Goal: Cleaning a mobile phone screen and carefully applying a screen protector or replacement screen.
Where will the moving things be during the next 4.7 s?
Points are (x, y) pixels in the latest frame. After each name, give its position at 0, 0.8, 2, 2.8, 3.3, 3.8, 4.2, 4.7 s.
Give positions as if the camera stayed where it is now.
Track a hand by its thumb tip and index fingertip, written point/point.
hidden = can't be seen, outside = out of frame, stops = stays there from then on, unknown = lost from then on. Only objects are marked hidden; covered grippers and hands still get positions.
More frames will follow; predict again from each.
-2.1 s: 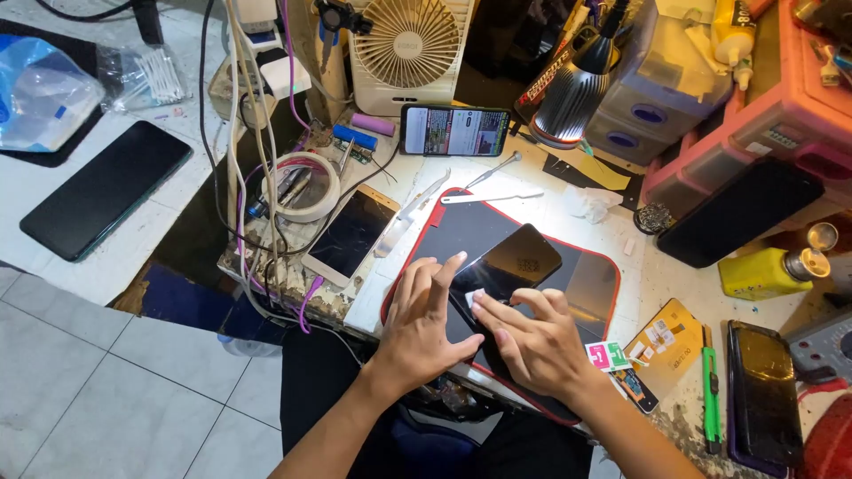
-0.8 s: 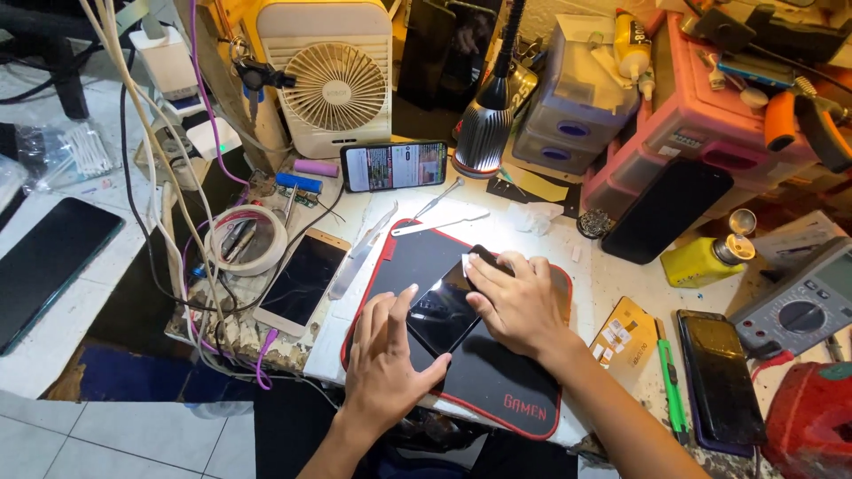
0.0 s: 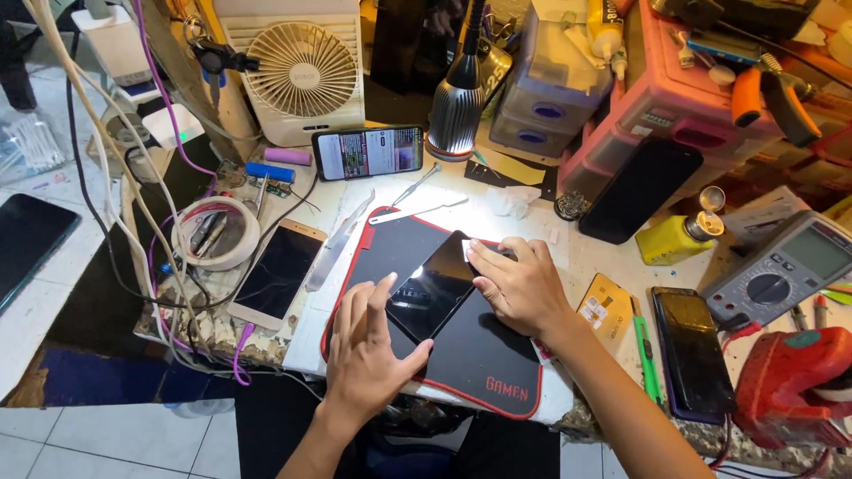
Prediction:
small white cleaning wipe: (469, 249) (477, 266) (448, 260) (460, 267) (452, 275) (448, 276) (452, 278) (445, 276)
right hand: (477, 278)/(468, 254) (486, 294)/(476, 265) (457, 287)/(446, 264) (458, 294)/(454, 268) (454, 303)/(448, 276) (457, 302)/(447, 279) (457, 298)/(451, 281) (452, 305)/(444, 275)

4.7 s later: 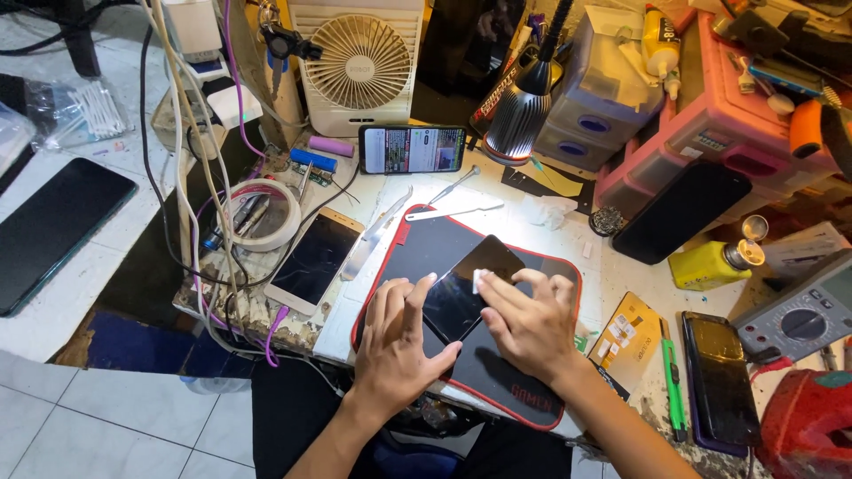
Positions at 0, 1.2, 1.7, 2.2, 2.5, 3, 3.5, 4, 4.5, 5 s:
small white cleaning wipe: (479, 279) (440, 281) (434, 291) (488, 246) (499, 251) (458, 318) (495, 280) (449, 324) (467, 313) (502, 256)
right hand: (484, 308)/(477, 279) (451, 315)/(437, 282) (442, 337)/(429, 298) (498, 270)/(486, 248) (510, 274)/(499, 253) (478, 367)/(455, 323) (501, 315)/(494, 281) (462, 387)/(445, 331) (482, 363)/(466, 318) (512, 283)/(502, 255)

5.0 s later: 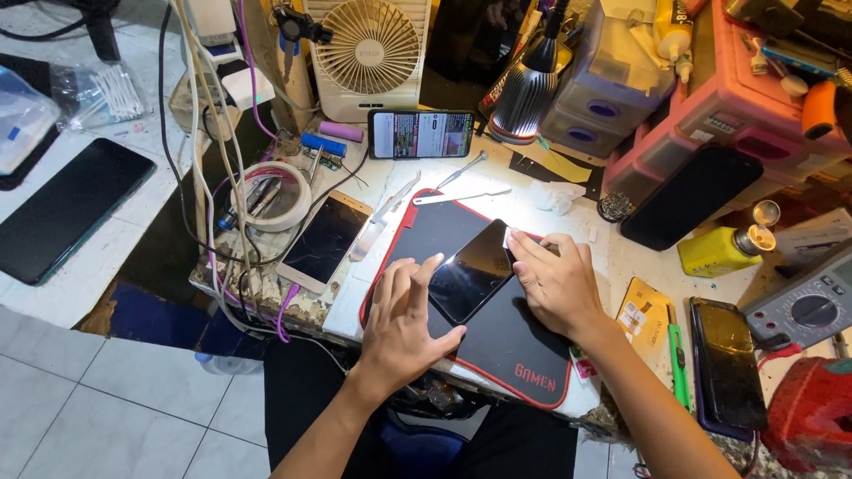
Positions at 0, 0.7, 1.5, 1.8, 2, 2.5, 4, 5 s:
small white cleaning wipe: (509, 238) (453, 267) (456, 268) (447, 263) (448, 276) (494, 251) (499, 264) (514, 259)
right hand: (518, 265)/(508, 237) (466, 312)/(453, 273) (465, 315)/(455, 274) (454, 310)/(446, 266) (458, 328)/(447, 283) (486, 284)/(486, 253) (506, 301)/(494, 270) (517, 290)/(512, 260)

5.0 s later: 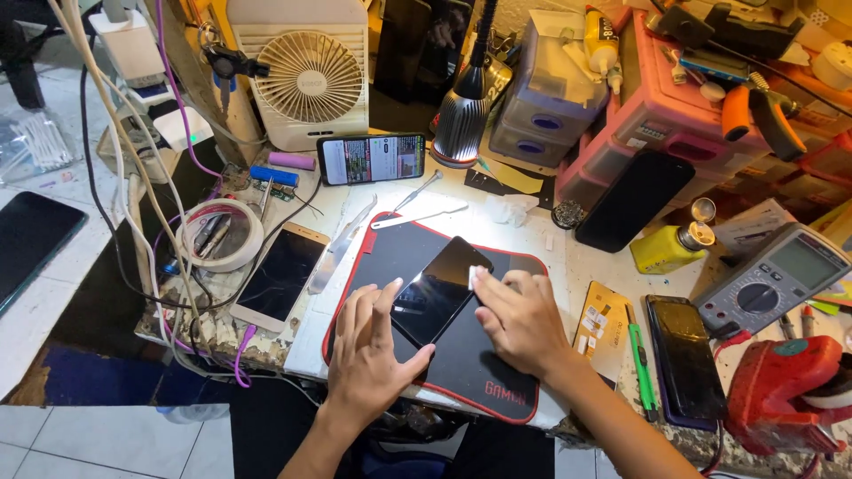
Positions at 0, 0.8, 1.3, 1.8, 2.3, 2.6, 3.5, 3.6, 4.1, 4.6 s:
small white cleaning wipe: (475, 277) (476, 271) (473, 270) (417, 313) (466, 260) (467, 259) (418, 312) (462, 253) (412, 284) (449, 283)
right hand: (480, 309)/(474, 278) (481, 305)/(473, 271) (483, 299)/(472, 269) (426, 359)/(416, 319) (468, 285)/(463, 261) (476, 280)/(463, 263) (441, 351)/(417, 319) (470, 280)/(460, 258) (417, 333)/(408, 292) (457, 323)/(446, 285)

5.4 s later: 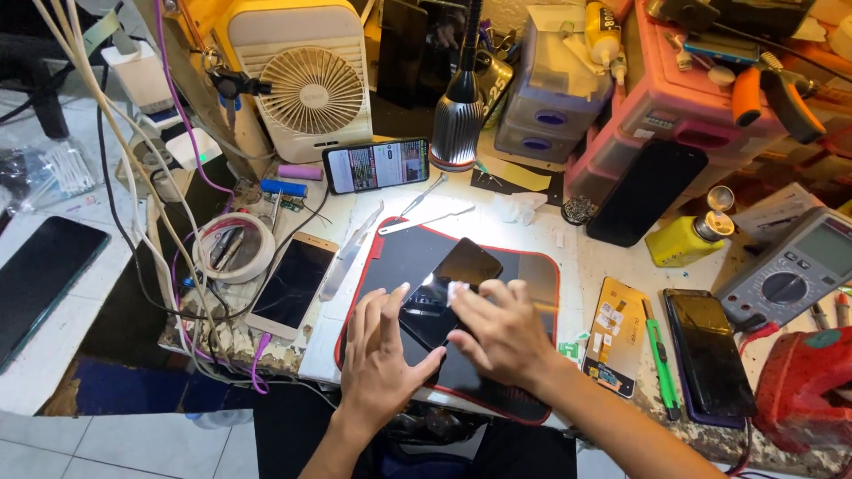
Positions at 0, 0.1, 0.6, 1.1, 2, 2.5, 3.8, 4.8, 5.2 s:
small white cleaning wipe: (457, 291) (447, 283) (460, 302) (482, 279) (462, 291) (445, 317) (466, 284) (377, 318) (383, 338)
left hand: (441, 349)/(404, 288) (442, 351)/(405, 290) (443, 349)/(405, 288) (445, 352)/(406, 289) (417, 360)/(390, 301) (417, 366)/(388, 308) (414, 370)/(382, 309) (413, 368)/(373, 303) (410, 378)/(374, 304)
right hand: (449, 336)/(451, 297) (444, 325)/(442, 284) (462, 336)/(452, 310) (482, 306)/(477, 281) (465, 320)/(458, 293) (455, 348)/(439, 315) (474, 304)/(463, 285) (390, 352)/(373, 323) (404, 372)/(381, 340)

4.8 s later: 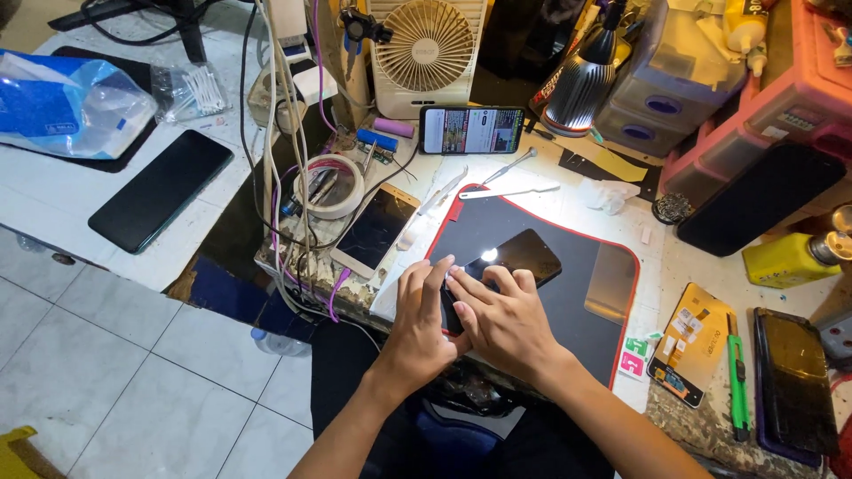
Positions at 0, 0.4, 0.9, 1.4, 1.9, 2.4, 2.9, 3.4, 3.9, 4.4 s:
small white cleaning wipe: (453, 271) (456, 291) (515, 289) (535, 256) (458, 289) (537, 253) (465, 287) (481, 262) (541, 243) (517, 280)
right hand: (461, 305)/(447, 276) (471, 326)/(453, 293) (527, 321)/(513, 291) (540, 280)/(531, 257) (470, 316)/(454, 292) (545, 276)/(532, 254) (472, 317)/(462, 289) (488, 288)/(475, 262) (547, 265)/(539, 244) (522, 312)/(511, 281)

